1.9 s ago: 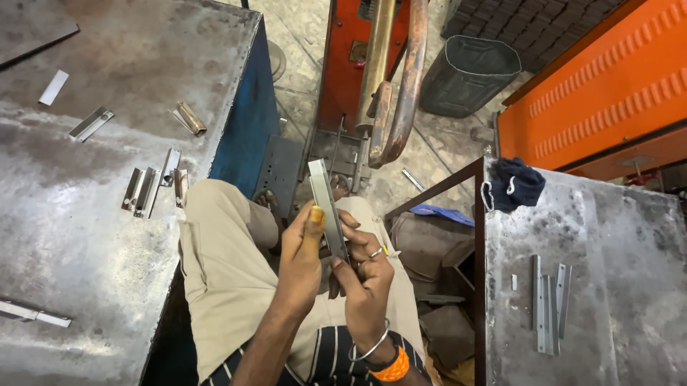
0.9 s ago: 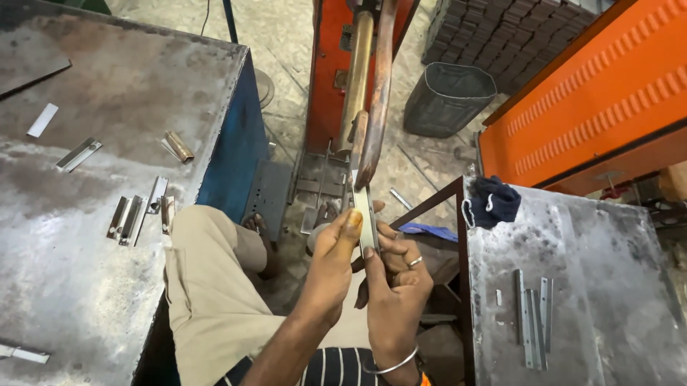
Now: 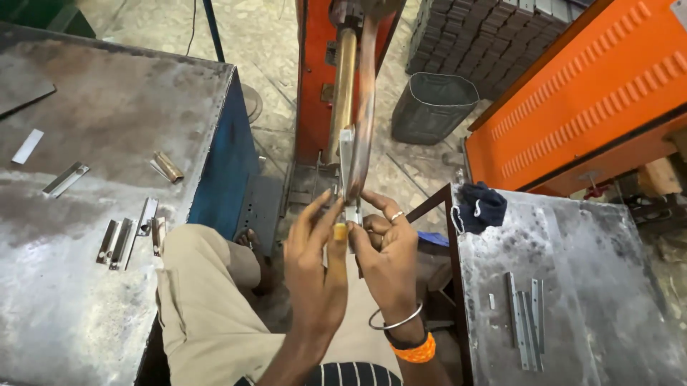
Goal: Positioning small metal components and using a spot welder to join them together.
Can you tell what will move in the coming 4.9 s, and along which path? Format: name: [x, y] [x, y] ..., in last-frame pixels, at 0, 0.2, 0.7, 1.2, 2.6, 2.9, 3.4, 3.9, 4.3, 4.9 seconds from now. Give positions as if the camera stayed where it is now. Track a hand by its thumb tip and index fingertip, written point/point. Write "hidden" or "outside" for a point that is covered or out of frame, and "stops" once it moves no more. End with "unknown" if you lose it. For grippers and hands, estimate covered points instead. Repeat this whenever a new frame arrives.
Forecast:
steel strip with angle piece fitted on it: [349, 177] [349, 179] [352, 213] [278, 242] hidden hidden hidden outside stops
long steel strip with holes: [512, 307] [512, 307] [512, 307] [512, 307] [512, 307] [515, 302] [368, 277] [289, 286] [280, 294] [257, 289]
left hand: [337, 226]/[338, 205] [341, 232]/[338, 203] [352, 260]/[343, 232] [261, 251]/[287, 238] [364, 313]/[367, 303] [331, 296]/[335, 291] [333, 282]/[337, 265] [291, 272]/[295, 269] [243, 254]/[249, 256] [149, 245]/[139, 248]
right hand: [351, 227]/[360, 195] [347, 229]/[357, 195] [353, 262]/[361, 227] [280, 302]/[285, 272] [483, 301]/[489, 303] [489, 292]/[493, 293] [344, 289]/[357, 281] [309, 307]/[316, 277] [312, 306]/[315, 286] [301, 306]/[305, 288]

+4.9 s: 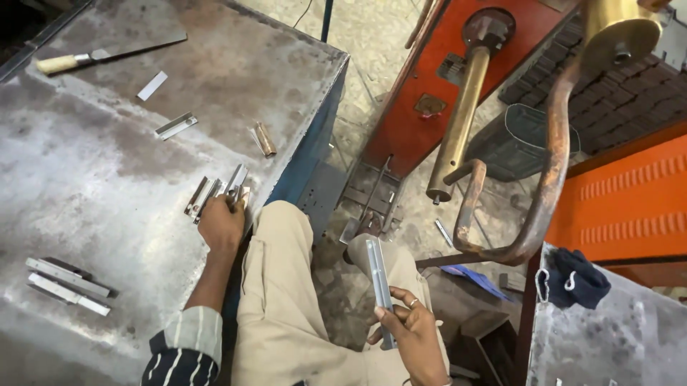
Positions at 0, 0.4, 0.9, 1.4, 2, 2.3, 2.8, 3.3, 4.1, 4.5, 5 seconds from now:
long steel strip with holes: [380, 292] [375, 276] [413, 281] [438, 294] [452, 292] [465, 297] [469, 297] [472, 299] [469, 290] [525, 295] [524, 273]
short rusty angle piece: [242, 197] [267, 214] [371, 252] [400, 265] [417, 271] [426, 274] [430, 272] [433, 274] [430, 266] [475, 271] [475, 256]
left hand: [239, 201]/[230, 200] [262, 208]/[262, 204] [376, 273]/[371, 249] [400, 276]/[414, 262] [417, 281]/[429, 257] [426, 287]/[446, 277] [434, 291]/[452, 279] [436, 292]/[455, 279] [424, 270]/[439, 262] [469, 283]/[485, 278] [469, 262]/[486, 268]
right hand: [379, 310]/[381, 292] [374, 302]/[376, 285] [392, 293]/[398, 272] [410, 310]/[414, 279] [419, 313]/[425, 292] [425, 311]/[430, 293] [427, 314]/[435, 297] [431, 315]/[438, 297] [425, 321]/[436, 287] [464, 310]/[474, 294] [469, 294]/[477, 276]

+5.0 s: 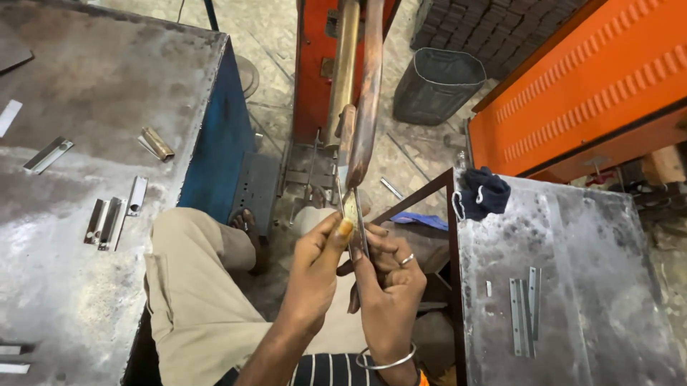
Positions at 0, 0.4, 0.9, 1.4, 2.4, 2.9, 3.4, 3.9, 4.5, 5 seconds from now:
long steel strip with holes: [352, 218] [354, 215] [353, 179] [354, 173] [364, 200] [165, 276] hidden hidden hidden hidden
short rusty angle piece: [352, 214] [353, 211] [352, 175] [353, 169] [363, 197] [163, 273] hidden hidden hidden hidden
long steel strip with holes: [526, 317] [526, 317] [526, 317] [526, 317] [526, 317] [526, 317] [522, 303] [518, 290] [374, 269] [343, 243]
left hand: [346, 221]/[369, 223] [349, 209]/[369, 207] [348, 229]/[346, 201] [361, 236]/[347, 198] [342, 252]/[335, 229] [178, 256]/[166, 246] [125, 282]/[101, 263] [370, 283]/[360, 247] [338, 250]/[333, 230] [286, 246]/[284, 233]
right hand: [356, 251]/[362, 233] [351, 267]/[363, 223] [353, 229]/[365, 193] [351, 224]/[362, 189] [358, 249]/[372, 216] [252, 303]/[263, 286] [370, 275]/[372, 268] [497, 298]/[510, 302] [383, 276]/[385, 263] [344, 241]/[337, 231]

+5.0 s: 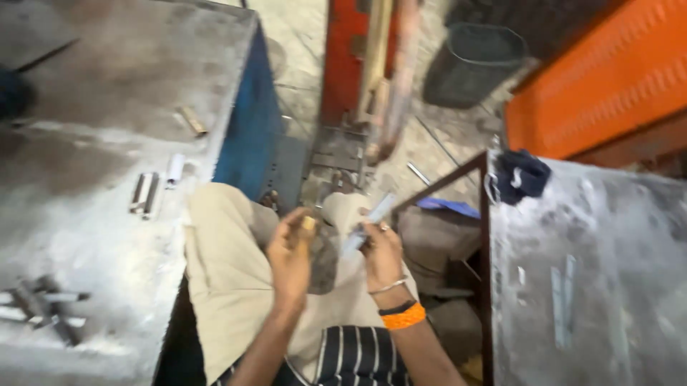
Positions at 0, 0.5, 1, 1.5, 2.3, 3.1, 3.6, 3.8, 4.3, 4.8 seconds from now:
long steel strip with holes: [367, 224] [345, 242] [419, 197] [316, 235] [311, 206] [329, 219] [298, 220] [303, 212] [300, 203] [317, 194]
short steel angle piece: [150, 194] [157, 180] [176, 186] [211, 199] [277, 214] [116, 225] [255, 215] [295, 219] [307, 204] [326, 200]
short steel angle piece: hidden hidden hidden [215, 199] [295, 216] [160, 220] stops
short steel angle piece: hidden hidden hidden [214, 201] [284, 211] [134, 225] stops
left hand: [308, 225]/[307, 212] [156, 192]/[146, 188] unknown
right hand: [367, 222]/[360, 211] [355, 242]/[343, 235] [414, 198]/[408, 197] [325, 242]/[326, 231] [312, 231]/[325, 206] [337, 234]/[342, 221] [319, 240]/[322, 219] [318, 230]/[325, 207] [324, 234]/[323, 206] [344, 238]/[345, 220]

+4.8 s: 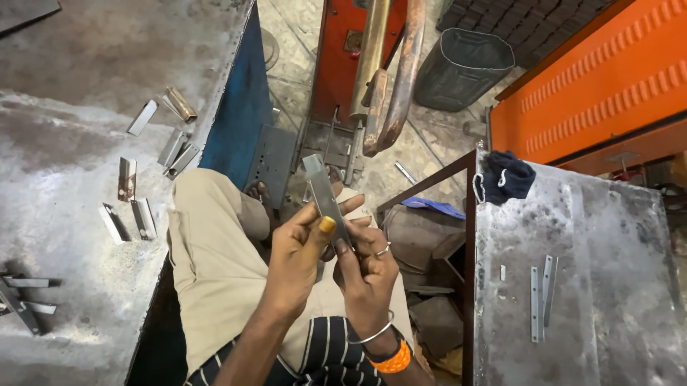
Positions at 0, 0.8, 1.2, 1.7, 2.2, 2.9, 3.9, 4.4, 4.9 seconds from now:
long steel strip with holes: [327, 204] [348, 208] [382, 189] [383, 189] [387, 135] [384, 167] hidden hidden hidden
long steel strip with holes: [535, 305] [535, 305] [535, 305] [535, 305] [535, 305] [535, 305] [527, 283] [523, 273] [520, 271]
short steel angle piece: [327, 207] [348, 209] [382, 189] [383, 189] [386, 132] [383, 163] hidden hidden hidden
left hand: [328, 216]/[342, 191] [344, 220]/[362, 191] [377, 189]/[402, 183] [381, 182]/[404, 179] [379, 177]/[376, 150] [363, 207]/[359, 178] [136, 239]/[108, 231] [366, 248]/[362, 221] [308, 223]/[307, 213]
right hand: [341, 245]/[342, 226] [357, 249]/[362, 236] [389, 227]/[395, 211] [391, 225]/[397, 208] [382, 183]/[397, 148] [377, 212]/[391, 181] [429, 255]/[429, 253] [517, 286]/[526, 289] [525, 286]/[530, 287]

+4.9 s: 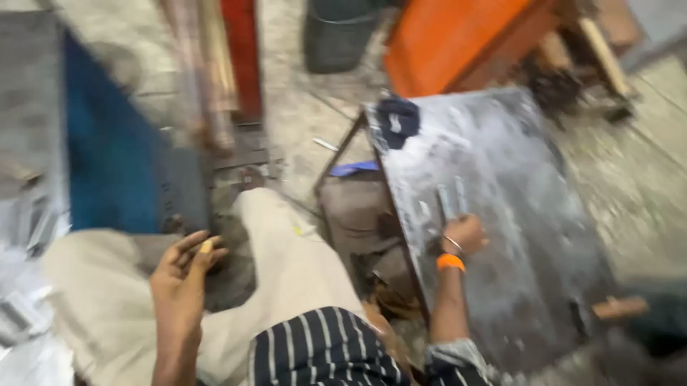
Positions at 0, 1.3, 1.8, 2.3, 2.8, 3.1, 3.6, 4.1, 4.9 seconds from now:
long steel strip with holes: [445, 209] [190, 274] [169, 269] [141, 254] [178, 240] [162, 230] [173, 229] [178, 226] [239, 184]
short steel angle piece: hidden [76, 294] [97, 278] [32, 284] [19, 276] [44, 271] [36, 277] [40, 274] [156, 193]
left hand: [203, 247]/[201, 235] [112, 283]/[95, 268] [155, 262]/[172, 245] [104, 258]/[158, 225] [124, 250]/[147, 216] [151, 246]/[181, 218] [159, 252]/[193, 224] [156, 250]/[196, 222] [228, 193]/[257, 172]
right hand: [456, 220]/[461, 219] [181, 269]/[181, 238] [183, 277]/[168, 245] [190, 275]/[184, 257] [203, 266]/[198, 248] [203, 265]/[199, 243] [218, 262]/[217, 250] [222, 261]/[221, 248] [258, 220]/[259, 208]

